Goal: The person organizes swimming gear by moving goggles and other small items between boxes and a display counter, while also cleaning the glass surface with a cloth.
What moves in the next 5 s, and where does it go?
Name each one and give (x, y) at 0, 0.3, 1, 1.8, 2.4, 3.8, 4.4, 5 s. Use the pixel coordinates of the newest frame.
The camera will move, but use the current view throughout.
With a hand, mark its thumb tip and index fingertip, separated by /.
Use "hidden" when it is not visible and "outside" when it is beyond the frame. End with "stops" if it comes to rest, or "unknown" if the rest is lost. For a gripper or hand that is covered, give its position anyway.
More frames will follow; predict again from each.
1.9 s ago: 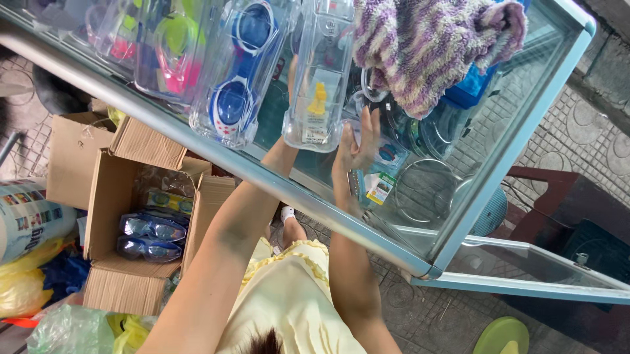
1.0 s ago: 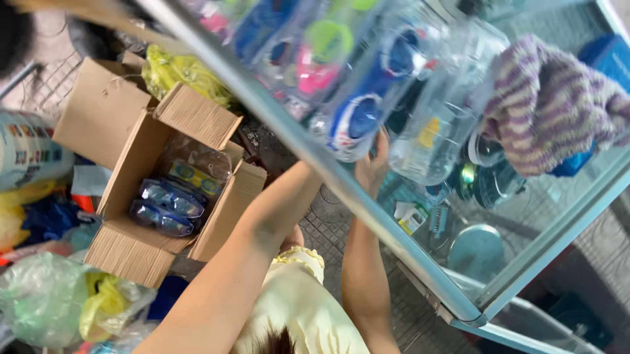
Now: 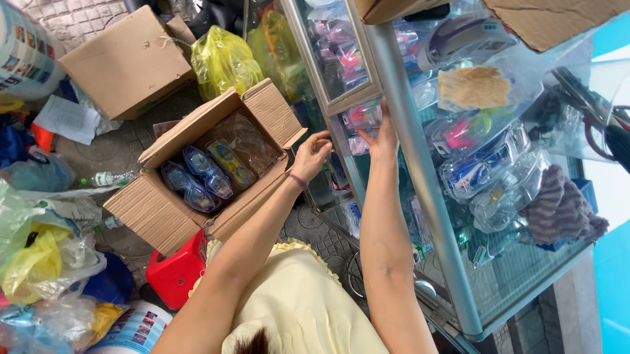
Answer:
bunch of clear goggle cases, multicolored and lilac: (362, 133) (367, 125) (376, 148) (199, 177) (169, 191) (175, 190) stops
pair of clear cases with lime and pale pink goggles: hidden hidden hidden hidden hidden (375, 126) (376, 155) (228, 172)
left hand: (330, 144)/(329, 135) (351, 114)/(332, 99) (366, 157)/(355, 145) (206, 211)/(200, 208) (188, 210)/(163, 197) (369, 131)/(358, 100) (373, 152)/(355, 136) (231, 202)/(221, 192)
right hand: (385, 102)/(386, 101) (386, 109)/(390, 105) (384, 166)/(389, 152) (193, 209)/(197, 176) (188, 216)/(184, 194) (375, 137)/(383, 139) (382, 168)/(384, 165) (246, 187)/(251, 171)

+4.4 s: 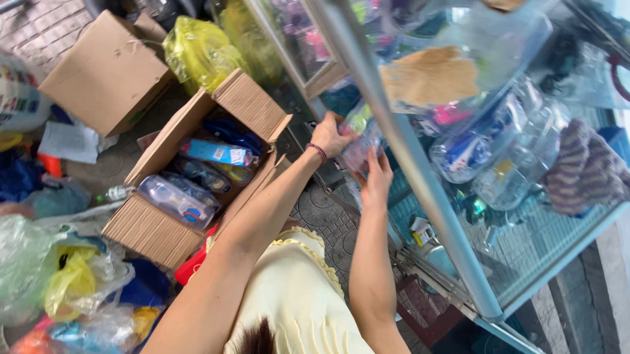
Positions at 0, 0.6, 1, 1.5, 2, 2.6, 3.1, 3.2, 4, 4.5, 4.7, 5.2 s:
pair of clear cases with lime and pale pink goggles: (362, 138) (214, 182) (195, 175) (212, 177) (212, 177) (212, 177) hidden hidden hidden hidden hidden hidden
clear case with blue goggles: hidden (365, 143) (365, 143) (392, 142) (384, 154) (272, 171) (201, 176) (199, 176) (207, 174) stops
clear case with whitish goggles: hidden (356, 87) (356, 87) (356, 87) (309, 125) (242, 180) (181, 192) (181, 193) (188, 192) stops
pair of clear cases with neon pink-green goggles: hidden hidden hidden hidden hidden hidden (317, 55) (317, 55) hidden hidden hidden (384, 96)
left hand: (358, 136)/(338, 121) (224, 211)/(214, 201) (218, 199)/(195, 195) (335, 153)/(335, 124) (358, 105)/(357, 92) (258, 209)/(229, 193) (208, 203)/(175, 208) (212, 209)/(173, 210) (260, 199)/(250, 176) (322, 149)/(324, 121) (339, 131)/(341, 105) (351, 91)/(349, 68)
right hand: (371, 152)/(373, 146) (234, 196)/(237, 177) (216, 181)/(218, 164) (379, 163)/(403, 156) (386, 163)/(390, 156) (279, 205)/(276, 190) (226, 194)/(223, 179) (227, 192)/(223, 177) (344, 88)/(345, 89) (360, 70)/(371, 75) (367, 95)/(374, 92) (372, 128)/(375, 125)

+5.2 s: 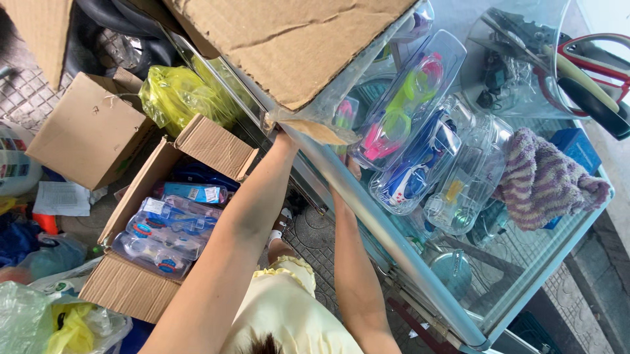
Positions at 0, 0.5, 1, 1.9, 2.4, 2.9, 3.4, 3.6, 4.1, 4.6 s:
pair of clear cases with neon pink-green goggles: (344, 123) (326, 163) (231, 234) (203, 184) (205, 191) stops
clear case with neon green-pink goggles: hidden hidden hidden hidden hidden hidden hidden hidden (318, 159) (209, 211)
left hand: (313, 121)/(307, 99) (322, 164)/(303, 146) (225, 261)/(208, 238) (224, 206)/(189, 201) (323, 131)/(318, 112) (330, 113)/(323, 100) (338, 147)/(331, 135) (328, 164)/(319, 150) (314, 168)/(315, 166) (229, 224)/(234, 220)
right hand: (340, 154)/(343, 150) (346, 174)/(344, 166) (243, 249)/(240, 233) (227, 196)/(224, 185) (356, 132)/(353, 129) (360, 124)/(357, 121) (356, 151)/(357, 146) (351, 173)/(356, 167) (317, 180)/(334, 169) (240, 240)/(244, 219)

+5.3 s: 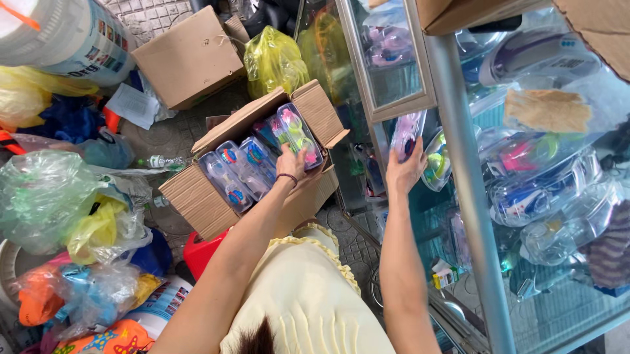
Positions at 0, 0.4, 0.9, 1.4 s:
clear case with light pink goggles: (408, 134) (334, 172) (271, 152) (265, 150)
left hand: (304, 149)/(287, 146) (305, 160)/(296, 158) (276, 155)/(286, 148) (268, 157)/(279, 145)
right hand: (391, 152)/(419, 139) (330, 202)/(348, 188) (285, 183)/(293, 158) (275, 181)/(286, 156)

